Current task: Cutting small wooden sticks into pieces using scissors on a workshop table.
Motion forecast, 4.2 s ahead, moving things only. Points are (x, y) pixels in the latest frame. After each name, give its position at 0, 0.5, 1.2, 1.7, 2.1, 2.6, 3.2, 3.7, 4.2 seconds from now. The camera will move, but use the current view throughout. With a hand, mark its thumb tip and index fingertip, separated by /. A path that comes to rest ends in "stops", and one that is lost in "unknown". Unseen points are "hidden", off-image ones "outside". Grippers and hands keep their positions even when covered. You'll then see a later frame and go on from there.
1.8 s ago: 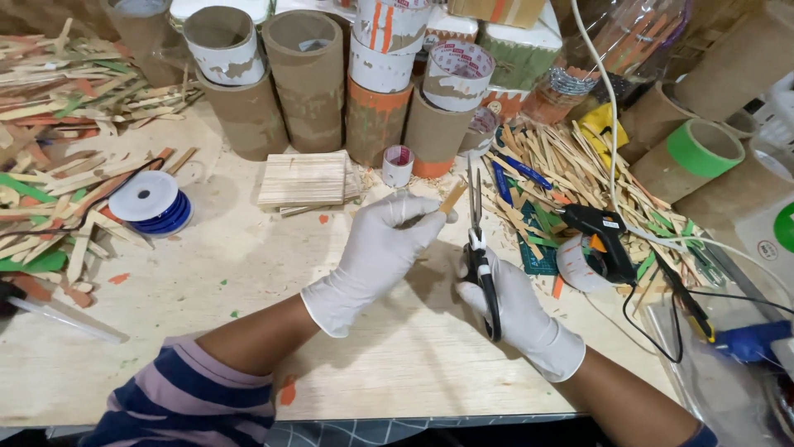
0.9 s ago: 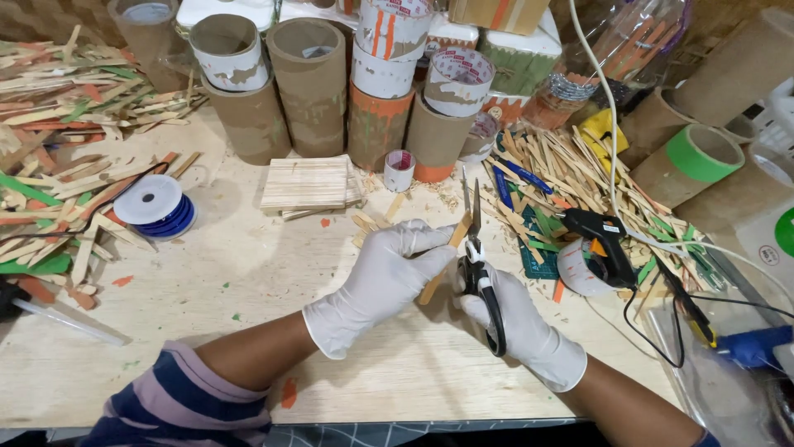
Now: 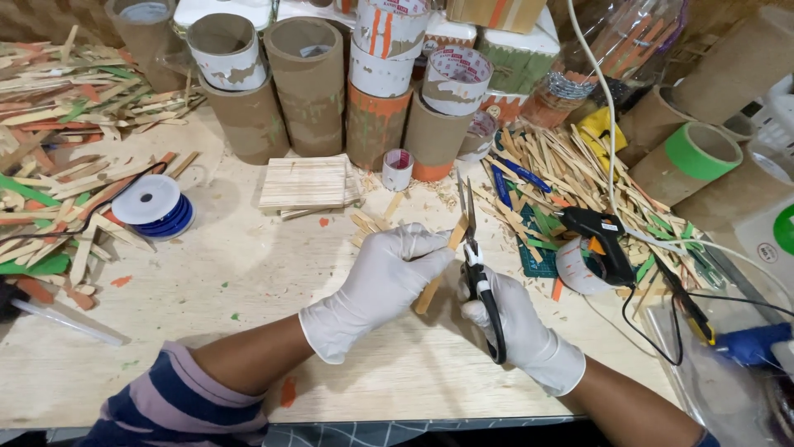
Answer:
tan wooden craft stick: (442, 264) (444, 260) (436, 243) (435, 274) (435, 274) (440, 279) (439, 279) (437, 271) (434, 273)
left hand: (450, 256)/(455, 242) (450, 253)/(455, 242) (450, 240)/(446, 246) (452, 254)/(450, 241) (450, 252)/(452, 246) (455, 253)/(445, 275) (455, 259)/(451, 264) (457, 249)/(453, 253) (454, 257)/(455, 243)
right hand: (456, 300)/(462, 294) (459, 291)/(471, 296) (458, 316)/(449, 308) (458, 314)/(448, 311) (457, 314)/(450, 308) (465, 320)/(464, 313) (457, 318)/(461, 304) (464, 304)/(461, 299) (472, 324)/(453, 306)

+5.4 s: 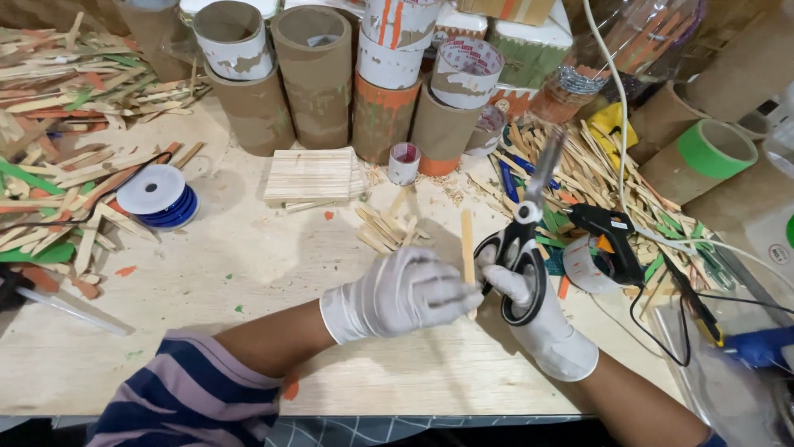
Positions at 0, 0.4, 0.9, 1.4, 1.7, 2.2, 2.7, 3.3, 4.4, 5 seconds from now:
black and white scissors: (527, 216) (546, 220) (508, 234) (473, 254) (471, 255) (474, 256) (482, 242) (474, 262) (476, 266) (479, 268)
tan wooden craft stick: (469, 262) (475, 264) (454, 256) (451, 257) (449, 263) (448, 266) (436, 220) (444, 229) (449, 272) (451, 274)
left hand: (473, 306)/(474, 301) (465, 302)/(468, 297) (459, 237)/(459, 237) (452, 247)/(453, 234) (457, 249)/(457, 235) (457, 249)/(455, 237) (450, 233)/(458, 231) (450, 230)/(450, 239) (464, 251)/(460, 254) (465, 255)/(462, 254)
right hand: (480, 263)/(482, 258) (476, 269)/(497, 258) (458, 279)/(471, 272) (452, 302)/(458, 287) (452, 305)/(461, 291) (464, 301)/(472, 292) (463, 285)/(462, 290) (463, 312)/(459, 302) (470, 316)/(464, 305) (473, 318)/(475, 313)

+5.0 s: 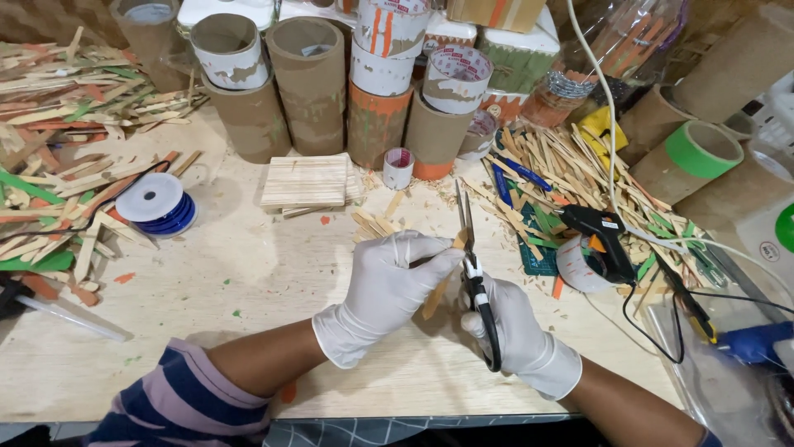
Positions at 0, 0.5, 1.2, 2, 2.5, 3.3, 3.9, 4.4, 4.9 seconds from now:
black and white scissors: (473, 268) (475, 268) (507, 223) (540, 218) (459, 256) stops
tan wooden craft stick: (444, 274) (444, 280) (459, 240) (468, 247) (435, 198) (449, 218) (442, 225) stops
left hand: (458, 255)/(454, 254) (461, 257)/(455, 261) (455, 253)/(463, 257) (449, 268)/(448, 252) (418, 221)/(420, 206) (436, 240)/(434, 227) stops
right hand: (467, 318)/(469, 313) (473, 316)/(467, 311) (470, 255)/(463, 261) (476, 248)/(484, 250) (441, 308)/(439, 307) (443, 314)/(449, 303) (443, 315)/(454, 306) (448, 305)/(461, 304) (448, 300)/(465, 300)

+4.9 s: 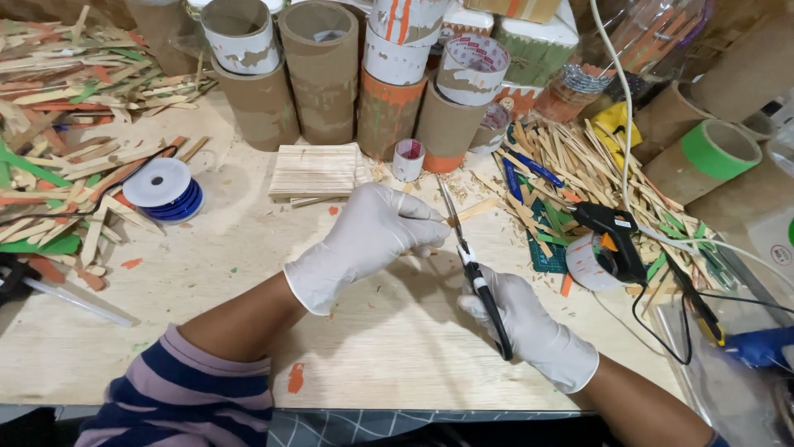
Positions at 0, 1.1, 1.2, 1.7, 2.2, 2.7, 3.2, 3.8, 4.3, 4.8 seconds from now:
black and white scissors: (466, 255) (459, 254) (459, 255) (459, 251) (476, 227) stops
tan wooden craft stick: (454, 219) (442, 235) (442, 234) hidden hidden hidden hidden hidden hidden hidden
short pointed wooden stick piece: hidden hidden hidden (307, 162) (329, 168) (351, 174) (373, 180) hidden hidden hidden
left hand: (445, 239)/(446, 224) (444, 249)/(442, 240) (444, 249)/(441, 240) (429, 238)/(425, 229) (365, 179)/(368, 165) (297, 162)/(301, 152) (360, 185)/(361, 175) (395, 252)/(409, 212) (395, 226)/(399, 213) (386, 226)/(386, 224)
right hand: (455, 294)/(472, 294) (458, 289)/(462, 309) (457, 294)/(459, 308) (446, 284)/(469, 307) (466, 261)/(496, 266) stops

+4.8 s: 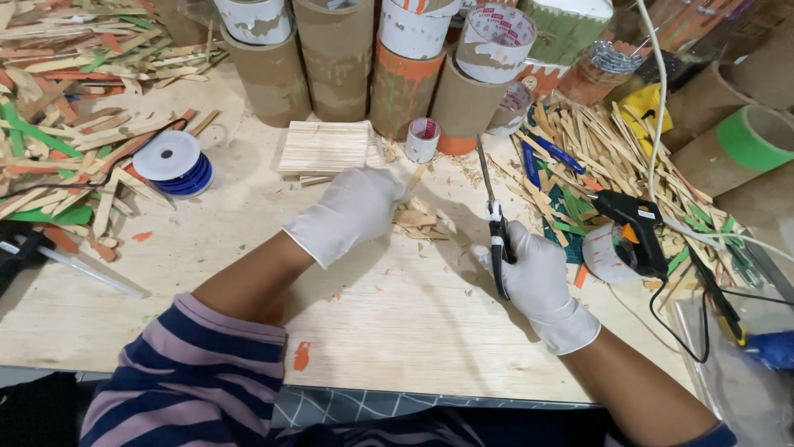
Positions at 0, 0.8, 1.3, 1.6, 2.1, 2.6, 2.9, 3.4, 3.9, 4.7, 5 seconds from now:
black and white scissors: (495, 214) (497, 212) (499, 211) (496, 212) (496, 212) (496, 212) (497, 212) (532, 203) (577, 210) (531, 227) (518, 227)
tan wooden craft stick: hidden hidden hidden hidden hidden hidden hidden (462, 225) (488, 242) (475, 263) (469, 269)
left hand: (396, 208)/(396, 205) (414, 184)/(398, 186) (409, 185)/(396, 182) (386, 197)/(385, 194) (375, 208)/(380, 197) (390, 205)/(390, 199) (395, 207)/(390, 195) (447, 229)/(452, 222) (468, 253)/(471, 251) (477, 242)/(463, 240) (476, 238)/(459, 230)
right hand: (479, 248)/(507, 253) (480, 246)/(508, 251) (478, 246)/(508, 252) (477, 247)/(506, 252) (476, 247)/(506, 254) (476, 246)/(506, 255) (477, 246)/(506, 253) (481, 246)/(494, 238) (496, 238)/(519, 226) (469, 256)/(488, 245) (474, 261)/(491, 250)

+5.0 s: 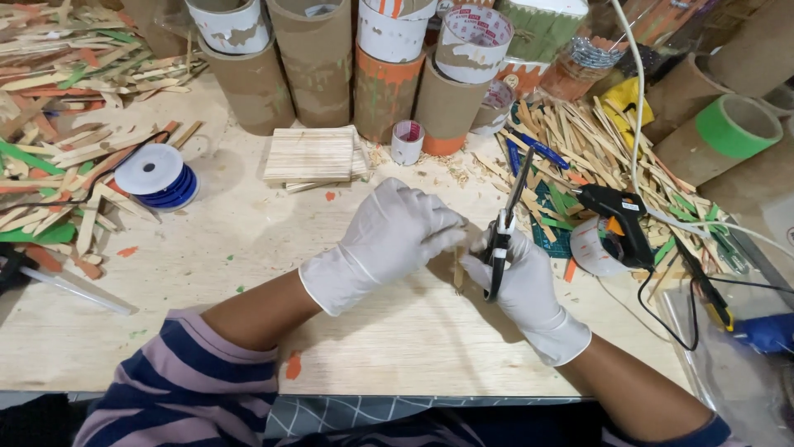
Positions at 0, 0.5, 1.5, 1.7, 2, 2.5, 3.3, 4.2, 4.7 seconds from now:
black and white scissors: (504, 225) (500, 224) (470, 210) (475, 206) (448, 228) (397, 188) (406, 198) stops
left hand: (461, 239)/(445, 231) (448, 218)/(438, 217) (414, 225)/(408, 212) (445, 237)/(440, 210) (469, 252)/(465, 241) (418, 203)/(423, 209) (433, 213)/(428, 232) (431, 209)/(431, 226) (422, 208)/(440, 218)
right hand: (462, 261)/(478, 249) (456, 262)/(473, 250) (460, 242)/(484, 240) (469, 237)/(486, 240) (461, 259)/(469, 247) (516, 213)/(532, 212) (598, 141)/(609, 127) (618, 133)/(630, 128) (692, 122)/(693, 119)

